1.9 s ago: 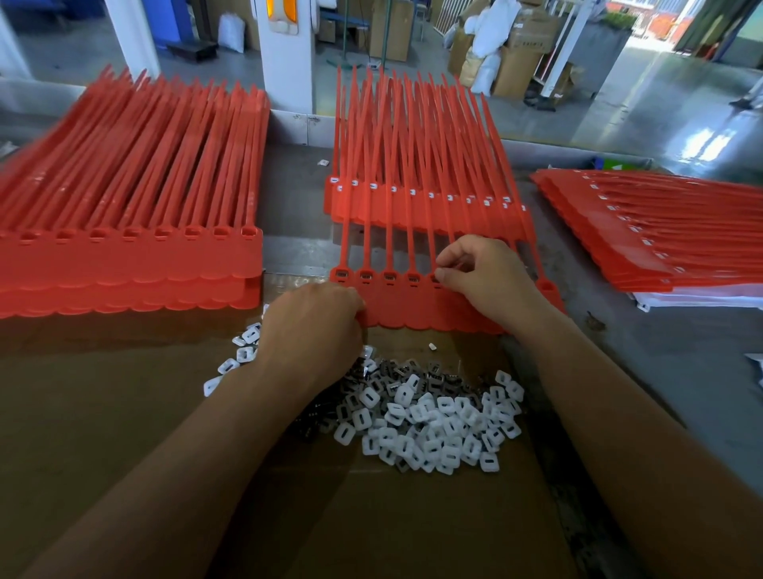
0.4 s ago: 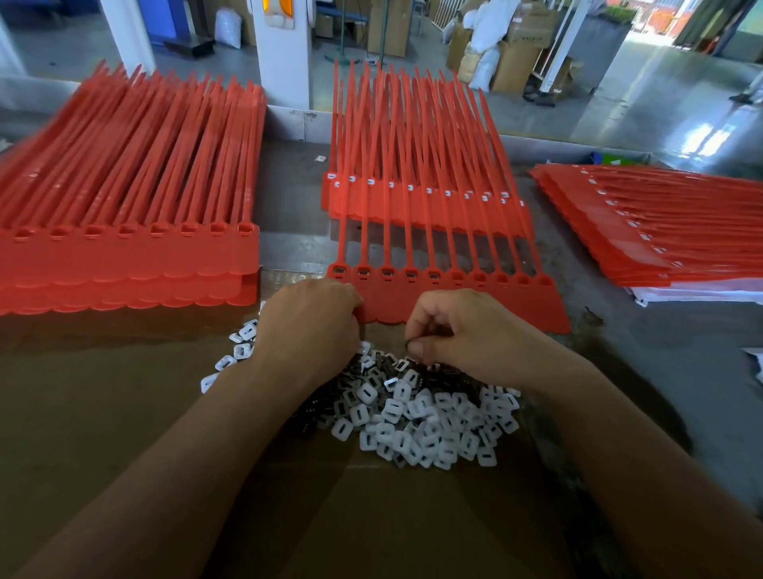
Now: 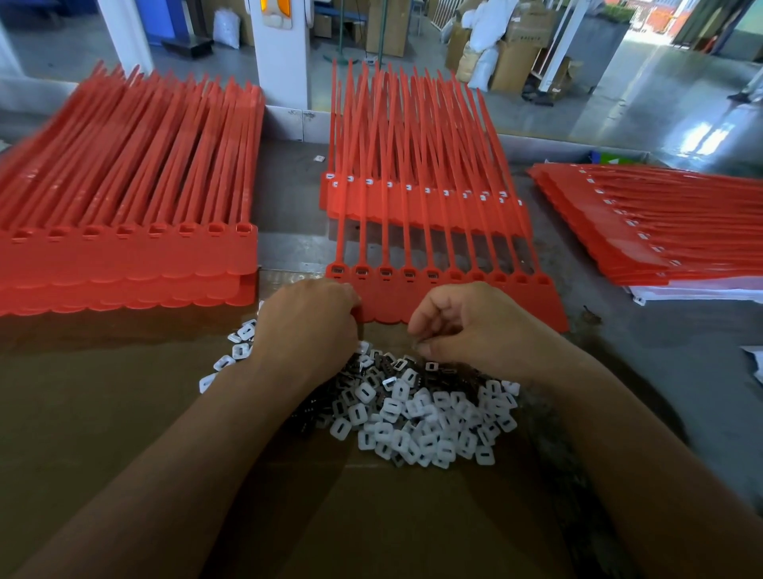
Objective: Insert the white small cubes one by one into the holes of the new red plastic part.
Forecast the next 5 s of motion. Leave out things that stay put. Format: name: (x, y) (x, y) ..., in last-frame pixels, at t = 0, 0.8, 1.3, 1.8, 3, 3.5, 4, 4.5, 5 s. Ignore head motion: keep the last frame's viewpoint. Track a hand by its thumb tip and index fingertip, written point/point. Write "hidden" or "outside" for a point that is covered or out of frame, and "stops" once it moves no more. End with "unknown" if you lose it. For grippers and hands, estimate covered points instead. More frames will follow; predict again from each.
small metal clip: (415, 344) (455, 271) stops
small metal clip: hidden hidden hidden hidden (422, 362) (433, 351) (433, 355) (427, 344) (480, 286)
right hand: (408, 350)/(404, 337) (454, 269)/(453, 264) (450, 271)/(446, 266) (452, 265)/(445, 261) (420, 366)/(415, 360) (426, 349)/(421, 350) (422, 361)/(409, 357) (424, 345)/(410, 347) (478, 291)/(468, 279)

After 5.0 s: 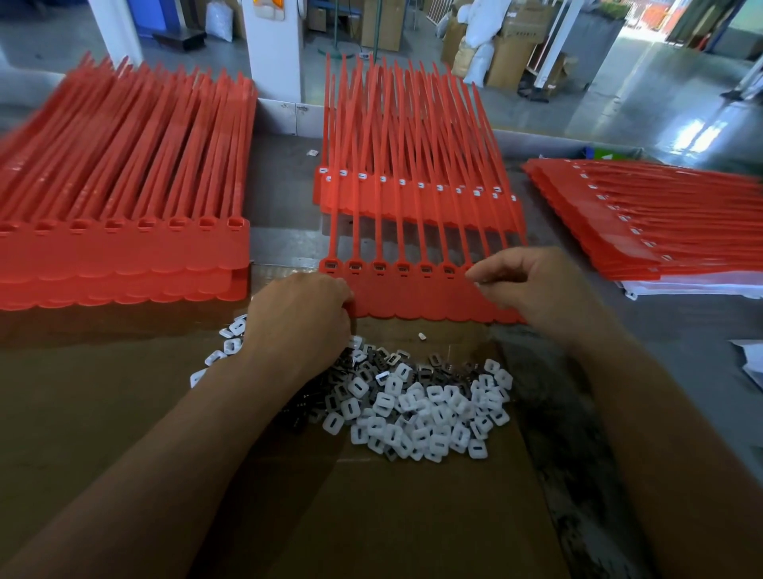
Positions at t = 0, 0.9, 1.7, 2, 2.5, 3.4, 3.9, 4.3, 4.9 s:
small metal clip: hidden hidden hidden hidden (430, 355) (451, 325) (475, 285) (499, 259) (489, 271)
right hand: (472, 285)/(461, 274) (467, 268)/(460, 262) (470, 268)/(464, 262) (460, 284)/(458, 274) (419, 361)/(421, 350) (444, 333)/(444, 318) (467, 287)/(468, 283) (503, 255)/(490, 253) (490, 269)/(483, 265)

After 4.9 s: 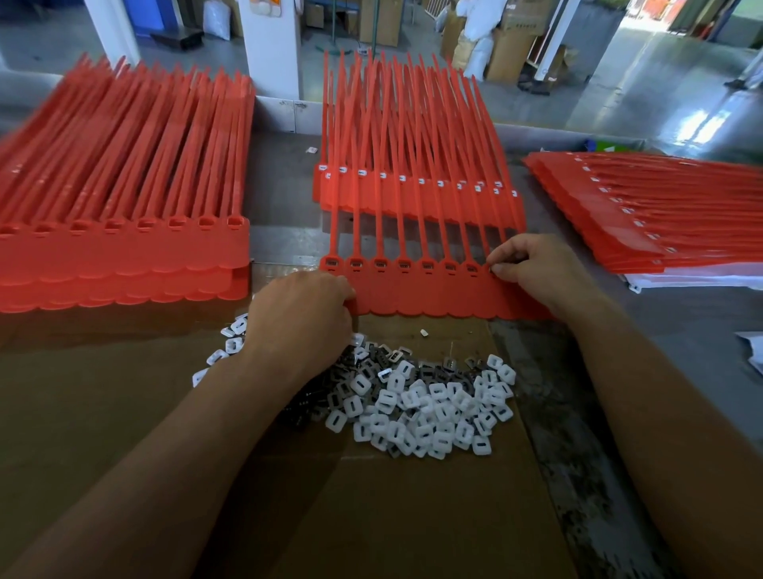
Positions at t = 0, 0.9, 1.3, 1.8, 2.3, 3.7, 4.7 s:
small metal clip: hidden hidden hidden (392, 352) (398, 331) (414, 324) (520, 255)
right hand: (491, 265)/(484, 261) (458, 278)/(458, 275) (388, 348)/(378, 341) (386, 346)/(381, 345) (391, 333)/(383, 330) (412, 321)/(400, 324) (519, 263)/(517, 248)

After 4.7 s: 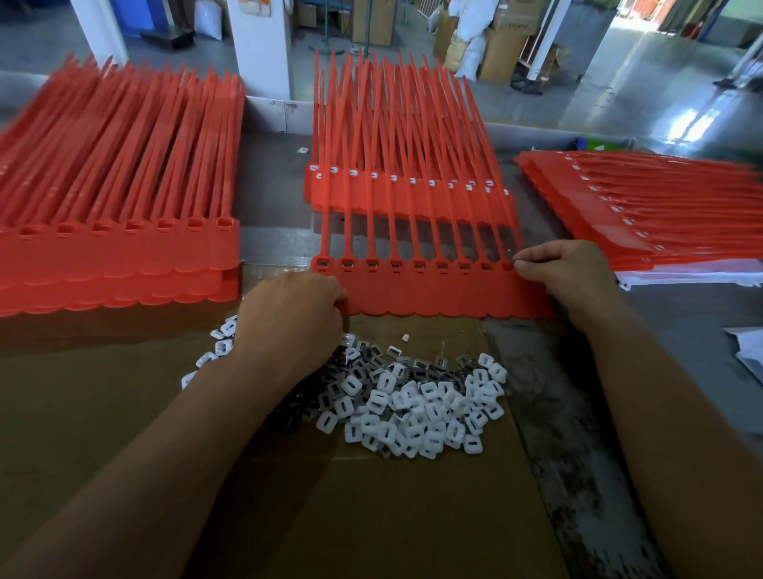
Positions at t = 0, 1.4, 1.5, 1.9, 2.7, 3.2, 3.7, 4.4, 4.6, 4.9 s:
small metal clip: hidden hidden hidden hidden (441, 350) (467, 309) (532, 253) (526, 268) stops
right hand: (511, 262)/(508, 247) (506, 273)/(502, 258) (507, 271)/(503, 255) (484, 269)/(484, 264) (426, 340)/(432, 342) (464, 313)/(459, 296) (533, 255)/(524, 246) (527, 272)/(520, 261) (526, 272)/(525, 258) (527, 268)/(524, 256)

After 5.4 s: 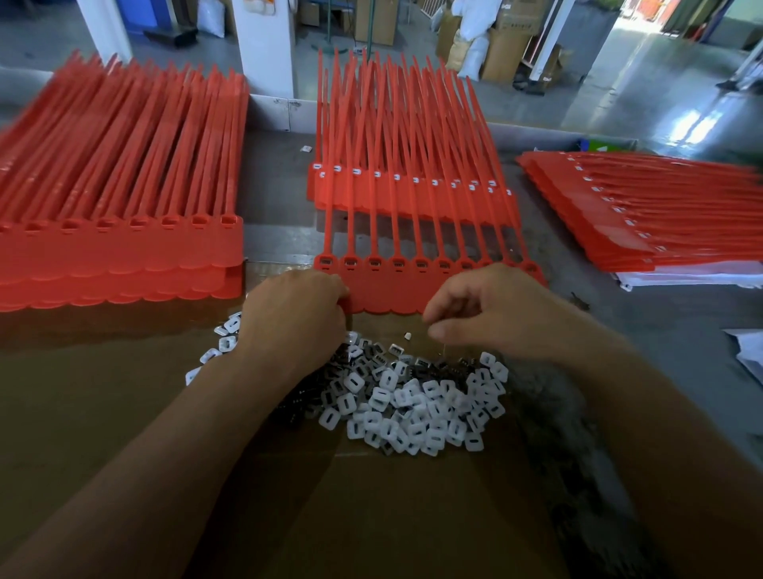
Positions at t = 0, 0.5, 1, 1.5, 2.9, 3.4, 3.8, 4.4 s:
small white slotted cube: hidden (385, 381) (389, 309) (332, 255) (326, 261) stops
right hand: (418, 334)/(418, 327) (370, 391)/(377, 380) (379, 307)/(378, 306) (336, 251)/(326, 256) (331, 254)/(331, 252) (373, 335)/(377, 333) (383, 361)/(381, 355) (383, 369)/(385, 363)

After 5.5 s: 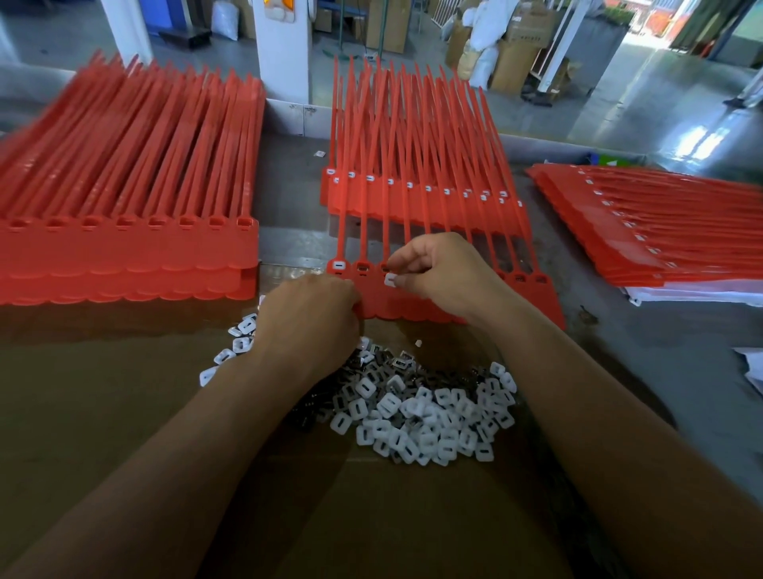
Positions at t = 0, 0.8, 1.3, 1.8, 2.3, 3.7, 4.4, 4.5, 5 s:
small white slotted cube: (391, 279) (360, 266) stops
right hand: (388, 279)/(380, 266) (363, 261)/(352, 258) (355, 262)/(346, 258) (355, 265)/(361, 254) (362, 258)/(366, 246) (371, 303)/(373, 304) (383, 382)/(378, 370) (385, 393)/(381, 379) (393, 373)/(375, 367)

